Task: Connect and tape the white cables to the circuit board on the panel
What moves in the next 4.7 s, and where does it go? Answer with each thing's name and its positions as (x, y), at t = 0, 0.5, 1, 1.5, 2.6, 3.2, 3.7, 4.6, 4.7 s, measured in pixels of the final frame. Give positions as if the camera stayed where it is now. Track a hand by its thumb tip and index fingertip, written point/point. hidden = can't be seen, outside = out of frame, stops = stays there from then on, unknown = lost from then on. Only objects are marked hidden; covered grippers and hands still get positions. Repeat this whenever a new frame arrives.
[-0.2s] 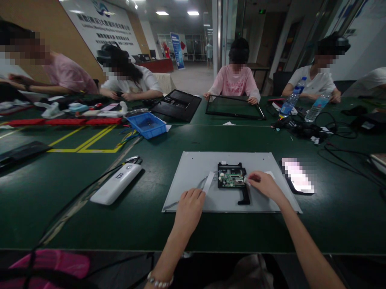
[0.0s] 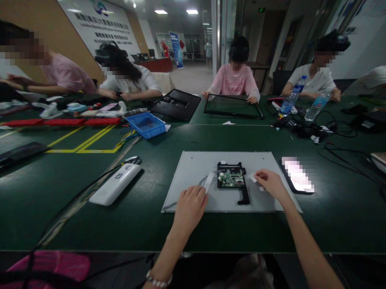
long white tape strip: (208, 182) (211, 176) (208, 185) (197, 176) (197, 176) (198, 174) (197, 175) hidden hidden
left hand: (206, 196)/(208, 192) (211, 177)/(214, 167) (207, 172)/(212, 171) (199, 166)/(202, 165) (223, 161)/(223, 163) (198, 176)/(202, 166) (196, 170)/(201, 167) (221, 158)/(224, 153) (222, 159)/(225, 155)

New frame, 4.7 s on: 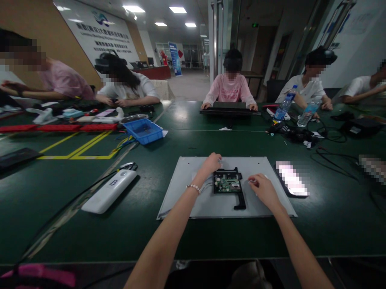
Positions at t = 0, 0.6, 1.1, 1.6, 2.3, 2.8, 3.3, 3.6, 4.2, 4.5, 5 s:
long white tape strip: hidden hidden hidden hidden (194, 181) (194, 181) (194, 181) (194, 181) (195, 182) (193, 180) (192, 194)
left hand: (219, 165)/(222, 160) (219, 160)/(220, 159) (217, 167)/(218, 166) (217, 167)/(220, 164) (238, 180)/(241, 181) (239, 192)/(243, 187) (239, 192)/(242, 188) (230, 185)/(234, 177) (194, 176)/(196, 175) (189, 172)/(191, 172) (194, 183)/(196, 183)
right hand: (252, 183)/(248, 181) (251, 183)/(247, 181) (251, 183)/(247, 180) (251, 183)/(248, 177) (249, 182)/(247, 180) (247, 185)/(244, 185) (247, 187)/(244, 184) (249, 183)/(246, 181) (248, 184)/(244, 183) (248, 181)/(242, 177) (200, 219)/(194, 202)

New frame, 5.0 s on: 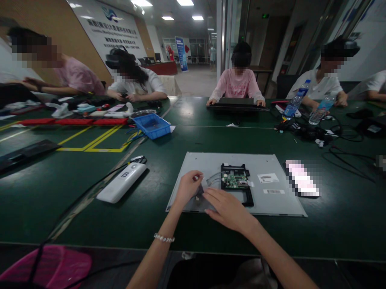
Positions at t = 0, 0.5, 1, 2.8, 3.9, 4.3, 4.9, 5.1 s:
long white tape strip: (200, 187) (204, 180) (206, 183) (205, 179) stops
left hand: (202, 177)/(204, 177) (205, 187)/(209, 184) (207, 190)/(208, 181) (203, 195)/(208, 190) stops
right hand: (208, 212)/(202, 195) (207, 217)/(202, 200) (207, 226)/(203, 204) (291, 194)/(284, 180) (292, 176)/(306, 162) (290, 173)/(299, 160) (290, 175)/(302, 159) (291, 175)/(305, 160)

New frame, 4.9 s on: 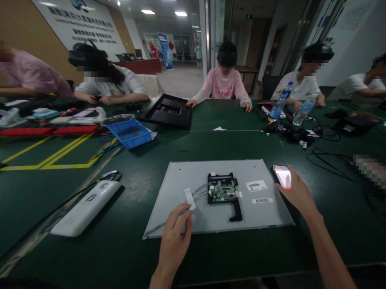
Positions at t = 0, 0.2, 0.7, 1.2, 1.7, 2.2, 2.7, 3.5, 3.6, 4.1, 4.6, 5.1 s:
right hand: (279, 184)/(290, 167) (281, 185)/(293, 168) (288, 181)/(303, 168) (294, 199)/(311, 181) (289, 198)/(309, 179) (305, 209)/(307, 195) (307, 215)/(306, 203) (307, 211)/(307, 199) (307, 212)/(306, 201) (307, 215)/(305, 203) (301, 210)/(300, 197) (295, 197)/(295, 184)

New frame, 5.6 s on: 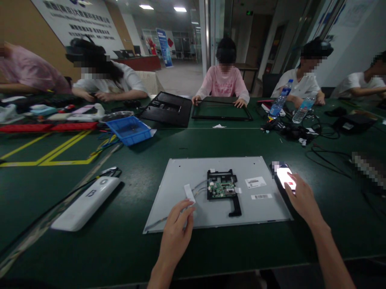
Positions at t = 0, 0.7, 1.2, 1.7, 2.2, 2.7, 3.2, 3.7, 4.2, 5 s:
long white tape strip: (189, 193) (189, 193) (189, 193) (186, 191) (188, 190) (188, 185) (188, 185) (188, 184) (188, 185) (191, 200)
small white tape piece: (238, 190) (238, 190) (239, 190) (249, 184) stops
left hand: (190, 215)/(196, 210) (190, 217)/(196, 212) (193, 215)/(195, 202) (184, 204)/(191, 196) (194, 193)/(195, 186) (212, 173)/(213, 175) unknown
right hand: (287, 186)/(289, 175) (278, 194)/(278, 182) (243, 195)/(239, 186) (257, 190)/(249, 183) (259, 190)/(252, 182) (255, 190)/(249, 182) (255, 189)/(250, 181) (253, 188)/(250, 184) (253, 190)/(250, 185) (211, 214)/(202, 200)

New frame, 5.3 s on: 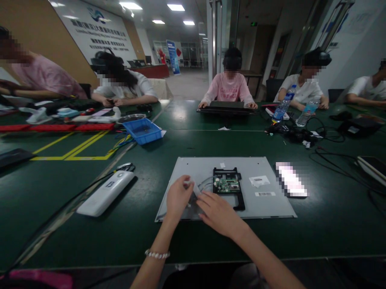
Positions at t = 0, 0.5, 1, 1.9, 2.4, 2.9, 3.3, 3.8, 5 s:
long white tape strip: (197, 190) (195, 188) (197, 191) (198, 189) (194, 183) (191, 183) stops
left hand: (192, 183)/(192, 179) (196, 197)/(199, 190) (197, 198)/(197, 186) (197, 193)/(199, 181) (193, 194)/(200, 190) (191, 193)/(194, 191) (189, 193)/(193, 190) (190, 194)/(194, 190) (191, 195)/(195, 192)
right hand: (200, 217)/(195, 204) (199, 226)/(196, 202) (199, 229)/(197, 203) (244, 196)/(239, 188) (259, 185)/(254, 182) (233, 170)/(230, 168) (227, 166)/(225, 168) (230, 166)/(228, 163) (227, 163)/(225, 163)

